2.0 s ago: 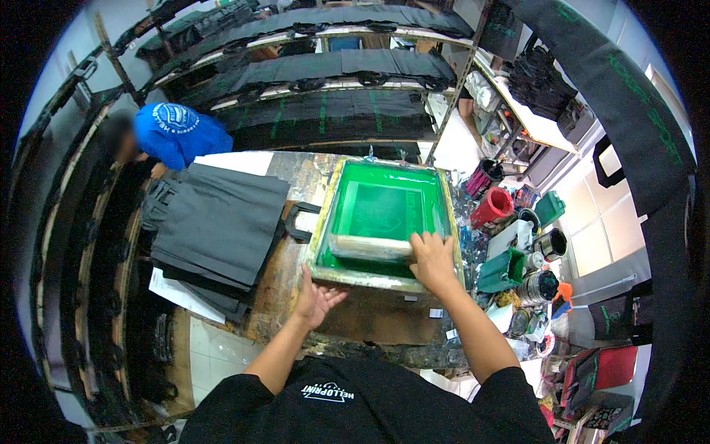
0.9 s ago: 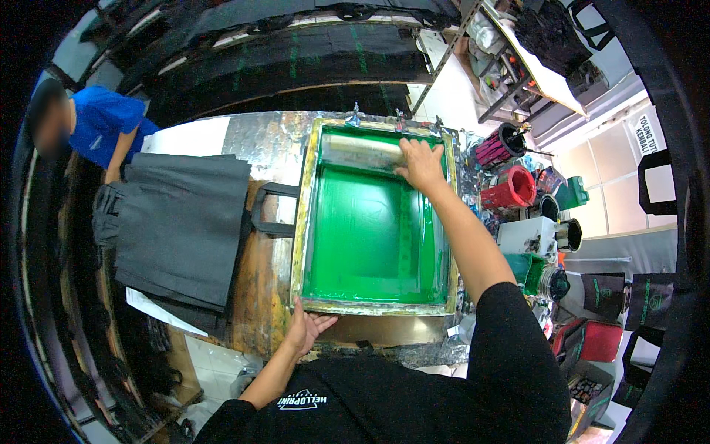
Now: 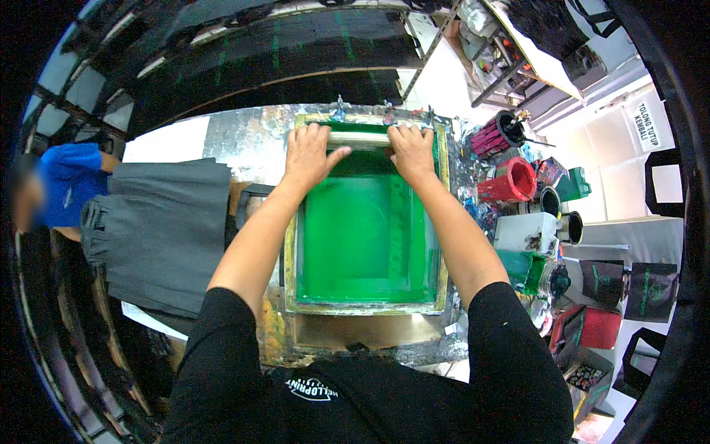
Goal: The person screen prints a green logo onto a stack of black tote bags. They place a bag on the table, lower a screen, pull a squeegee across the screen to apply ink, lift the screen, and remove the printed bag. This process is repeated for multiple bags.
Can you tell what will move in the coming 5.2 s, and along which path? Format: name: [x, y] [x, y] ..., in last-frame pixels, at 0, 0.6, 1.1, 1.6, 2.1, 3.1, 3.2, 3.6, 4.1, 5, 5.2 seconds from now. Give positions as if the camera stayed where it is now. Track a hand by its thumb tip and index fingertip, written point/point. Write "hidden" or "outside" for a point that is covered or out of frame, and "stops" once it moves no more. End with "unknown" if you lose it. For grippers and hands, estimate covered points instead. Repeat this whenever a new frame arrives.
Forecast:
wooden screen printing frame with green mesh: [366, 215] [366, 215] [366, 215] [366, 215] [369, 216] [379, 159] [381, 159] [381, 166] [363, 166] [382, 159] [381, 160]
wooden squeegee: [361, 139] [361, 204] [358, 290] [361, 296] [363, 301] [389, 146] [389, 144] [389, 146] [360, 147] [389, 143] [392, 148]
black tote bag: hidden hidden hidden hidden hidden [371, 249] [377, 267] [287, 432] [148, 275] outside outside
left hand: [346, 149]/[324, 135] [344, 210]/[321, 203] [341, 296]/[319, 289] [307, 306]/[271, 275] [303, 307]/[276, 277] [308, 263]/[283, 252] [302, 253]/[290, 247] [173, 236]/[173, 228] [95, 320]/[90, 321] [223, 240]/[215, 239] [216, 241]/[215, 240]
right hand: [394, 154]/[391, 132] [398, 207]/[392, 195] [394, 289]/[391, 284] [389, 306]/[382, 293] [397, 311]/[390, 299] [431, 164]/[476, 134] [429, 163]/[477, 133] [432, 170]/[478, 141] [413, 168]/[458, 134] [427, 167]/[471, 140] [427, 166]/[471, 141]

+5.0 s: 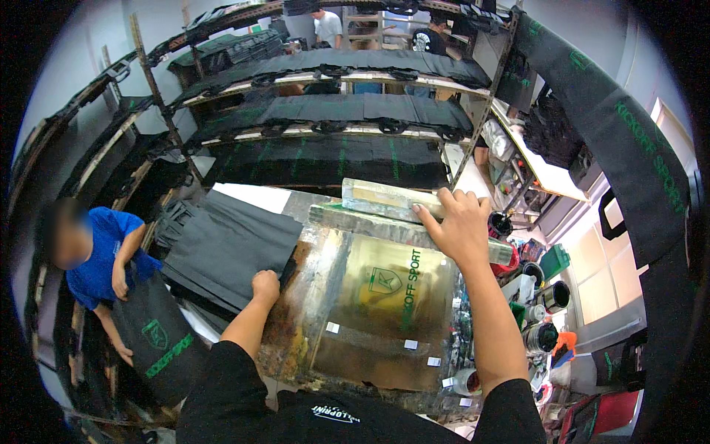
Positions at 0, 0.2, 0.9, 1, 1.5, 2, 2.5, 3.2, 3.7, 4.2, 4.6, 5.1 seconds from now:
wooden screen printing frame with green mesh: [405, 231] [404, 232] [401, 230] [409, 231] [406, 233] [405, 225] [407, 226] [399, 261] [393, 279] stops
wooden squeegee: [404, 201] [405, 203] [400, 201] [405, 201] [404, 202] [404, 198] [404, 198] [396, 244] [387, 304] [384, 303] [395, 244] [397, 225]
black tote bag: [231, 249] [231, 248] [277, 260] [307, 270] [377, 290] [384, 288] [394, 287] [404, 301] stops
left hand: [276, 282]/[270, 279] [270, 279]/[270, 279] [331, 288]/[328, 290] [369, 293]/[364, 294] [414, 336]/[406, 315] [392, 365]/[391, 328] [403, 365]/[403, 327] [285, 263]/[321, 254] [306, 315]/[330, 325] [308, 316]/[331, 328] [307, 322]/[330, 334] [333, 319]/[333, 351]
right hand: [419, 210]/[442, 202] [419, 210]/[442, 203] [415, 207]/[439, 201] [421, 207]/[446, 202] [416, 207]/[443, 202] [415, 201]/[443, 192] [416, 201]/[443, 190] [411, 255]/[435, 241] [411, 321]/[415, 298] [409, 318]/[408, 298] [415, 255]/[414, 236] [415, 237]/[416, 216]

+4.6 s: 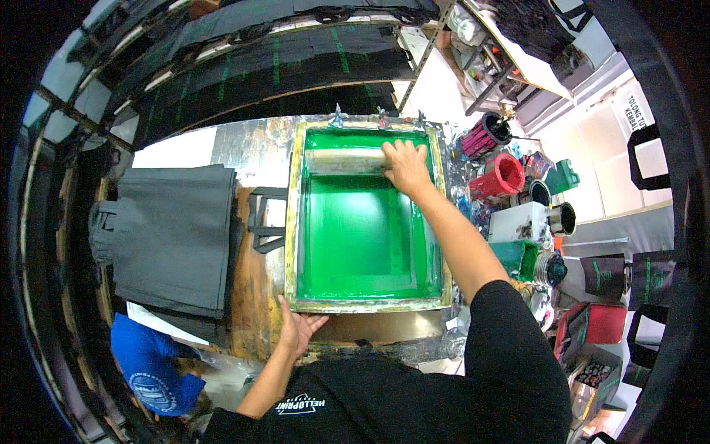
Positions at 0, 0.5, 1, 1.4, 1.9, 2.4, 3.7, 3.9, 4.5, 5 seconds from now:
wooden screen printing frame with green mesh: [369, 215] [366, 214] [366, 214] [366, 214] [366, 214] [366, 214] [376, 174] [384, 179] [375, 171] [380, 169]
wooden squeegee: [361, 162] [358, 136] [357, 144] [358, 164] [360, 240] [360, 276] [371, 154] [377, 148] [376, 144] [376, 139]
black tote bag: [415, 387] [415, 387] [415, 387] [415, 387] [415, 387] [415, 387] [415, 387] [415, 387] [411, 330] [201, 335]
left hand: [277, 295]/[308, 292] [306, 283]/[317, 315] [343, 150]/[324, 137] [345, 169]/[324, 163] [346, 248]/[324, 242] [346, 289]/[327, 266] [267, 218]/[215, 195] [302, 244]/[255, 227] [287, 229]/[278, 224] [129, 263]/[130, 258]
right hand: [388, 172]/[384, 149] [385, 147]/[382, 121] [385, 158]/[382, 136] [389, 177]/[385, 156] [393, 242]/[388, 231] [390, 280]/[387, 268] [398, 164]/[437, 140] [401, 159]/[441, 137] [401, 146]/[439, 134] [413, 147]/[450, 134]

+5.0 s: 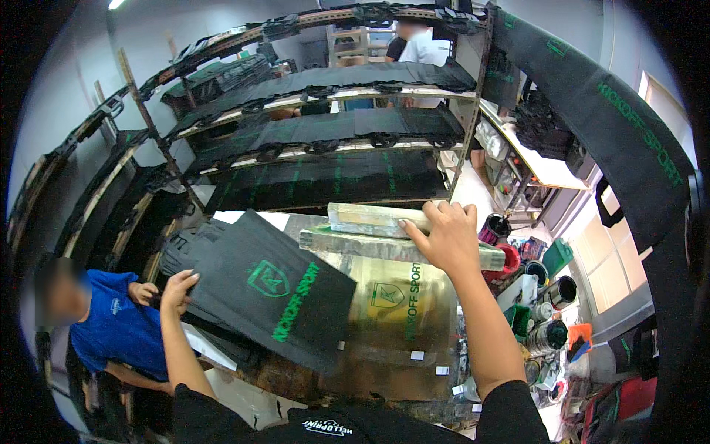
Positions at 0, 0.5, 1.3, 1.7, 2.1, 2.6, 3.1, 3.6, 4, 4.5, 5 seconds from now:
black tote bag: [275, 291] [175, 341] [175, 341] [175, 341] [175, 341] [175, 341] [175, 341] hidden hidden hidden hidden
black tote bag: [238, 276] [238, 276] [238, 276] [235, 272] [233, 273] [263, 280] [261, 279] [230, 265] [241, 274] [245, 271] [340, 298]
left hand: [201, 275]/[202, 273] [263, 300]/[260, 298] [327, 314]/[320, 309] [276, 309]/[270, 305] [270, 302]/[269, 301] [310, 295]/[310, 297] [303, 301]/[302, 296] [221, 272]/[222, 272] [270, 297]/[266, 298] [256, 264]/[255, 255] [403, 302]/[389, 291]

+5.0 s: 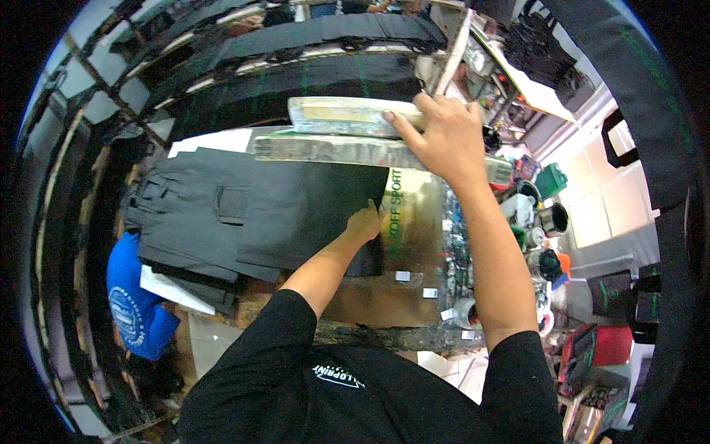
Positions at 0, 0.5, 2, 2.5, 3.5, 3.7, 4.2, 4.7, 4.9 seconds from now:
wooden screen printing frame with green mesh: [380, 152] [385, 152] [373, 210] stops
wooden squeegee: [369, 118] [368, 115] [367, 254] [368, 191] [371, 152] [373, 153] [370, 203] [364, 264] [363, 258]
black tote bag: [314, 216] [361, 210] hidden hidden hidden hidden hidden hidden hidden
left hand: [384, 217]/[368, 205] [390, 264]/[394, 246] [286, 265]/[318, 271] [290, 270]/[315, 277] [364, 158]/[347, 141] [364, 156]/[346, 148] [360, 208]/[341, 201] [354, 270]/[335, 262] [349, 269]/[335, 250]
right hand: [391, 119]/[423, 117] [386, 114]/[420, 110] [396, 270]/[400, 244] [395, 203]/[393, 180] [394, 166]/[392, 144] [396, 169]/[392, 149] [395, 211]/[391, 198] [390, 266]/[387, 259] [390, 265]/[387, 255]

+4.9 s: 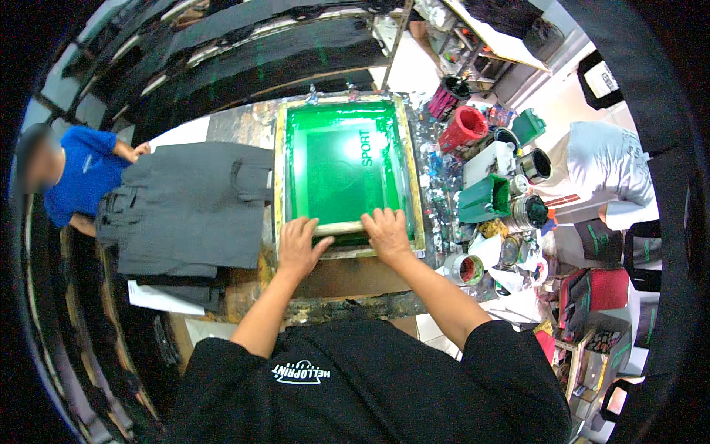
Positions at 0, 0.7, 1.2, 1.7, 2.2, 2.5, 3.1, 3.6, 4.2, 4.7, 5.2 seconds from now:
wooden screen printing frame with green mesh: [348, 175] [351, 181] [355, 162] [331, 117] [323, 104] [339, 106] [338, 95] [342, 103] [349, 98] [343, 101] [340, 101]
wooden squeegee: [342, 228] [339, 240] [334, 210] [325, 83] [322, 74] [322, 78] [325, 68] stops
black tote bag: hidden hidden hidden [383, 187] [350, 183] [350, 182] [346, 180] [201, 239] [165, 243] stops
black tote bag: [197, 206] [197, 206] [197, 206] [197, 206] [197, 206] [197, 206] [197, 206] [197, 206] [197, 206] [230, 203] [282, 194]
left hand: [330, 242]/[311, 225] [284, 269]/[272, 247] [253, 227]/[236, 207] [277, 215]/[251, 202] [287, 228]/[261, 224] [284, 220]/[269, 212] [265, 172]/[261, 169] [102, 234]/[103, 230] [112, 266]/[95, 270] [245, 255]/[242, 233] [355, 235]/[345, 207]
right hand: [371, 230]/[366, 220] [348, 251]/[360, 229] [337, 214]/[363, 188] [321, 91]/[362, 78] [327, 77]/[365, 63] [334, 74]/[372, 65] [338, 63]/[377, 57] [345, 67]/[386, 61] [347, 66]/[386, 59] [342, 70]/[383, 62] [341, 66]/[381, 60]

